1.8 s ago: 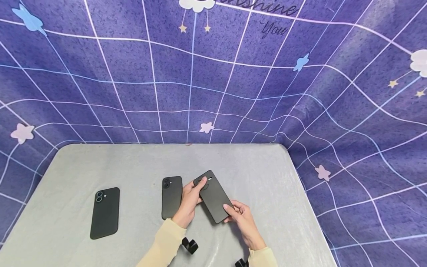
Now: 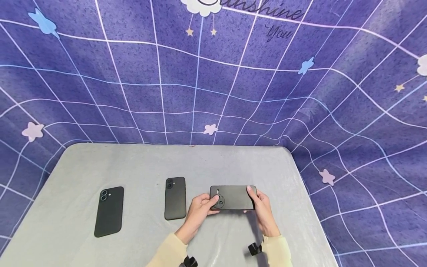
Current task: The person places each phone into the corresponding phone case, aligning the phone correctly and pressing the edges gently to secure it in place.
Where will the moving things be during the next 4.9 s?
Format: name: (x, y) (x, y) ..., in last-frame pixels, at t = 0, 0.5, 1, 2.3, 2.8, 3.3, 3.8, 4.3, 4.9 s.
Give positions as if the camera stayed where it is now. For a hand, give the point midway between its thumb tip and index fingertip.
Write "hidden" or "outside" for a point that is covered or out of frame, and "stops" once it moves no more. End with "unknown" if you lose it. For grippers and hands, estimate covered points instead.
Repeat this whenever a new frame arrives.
dark gray phone with large round camera module: (233, 198) (232, 199) (231, 202) (229, 203) stops
left hand: (213, 198) (210, 190) stops
right hand: (241, 190) (241, 190) (240, 194) (243, 196) (244, 197) (246, 198) (243, 198) (241, 196) (244, 198)

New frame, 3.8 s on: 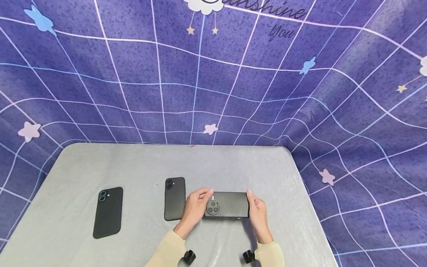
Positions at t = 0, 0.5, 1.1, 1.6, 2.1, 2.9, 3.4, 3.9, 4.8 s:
dark gray phone with large round camera module: (227, 205) (227, 205) (228, 205) (228, 205) (228, 206) (227, 207) (226, 204) (226, 200) (230, 192)

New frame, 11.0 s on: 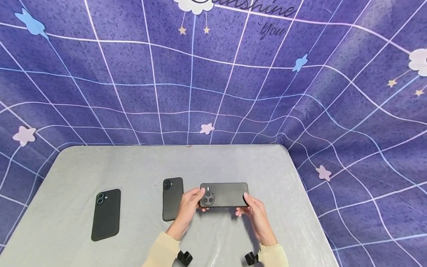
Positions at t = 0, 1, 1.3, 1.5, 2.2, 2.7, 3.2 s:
dark gray phone with large round camera module: (224, 195) (225, 202) (224, 204) (223, 207) (224, 202) (218, 198) (220, 194)
left hand: (202, 192) (204, 196) (202, 195) (202, 197) (206, 193) (210, 176) (216, 174)
right hand: (238, 200) (235, 199) (234, 200) (235, 198) (238, 198) (222, 208) (223, 203)

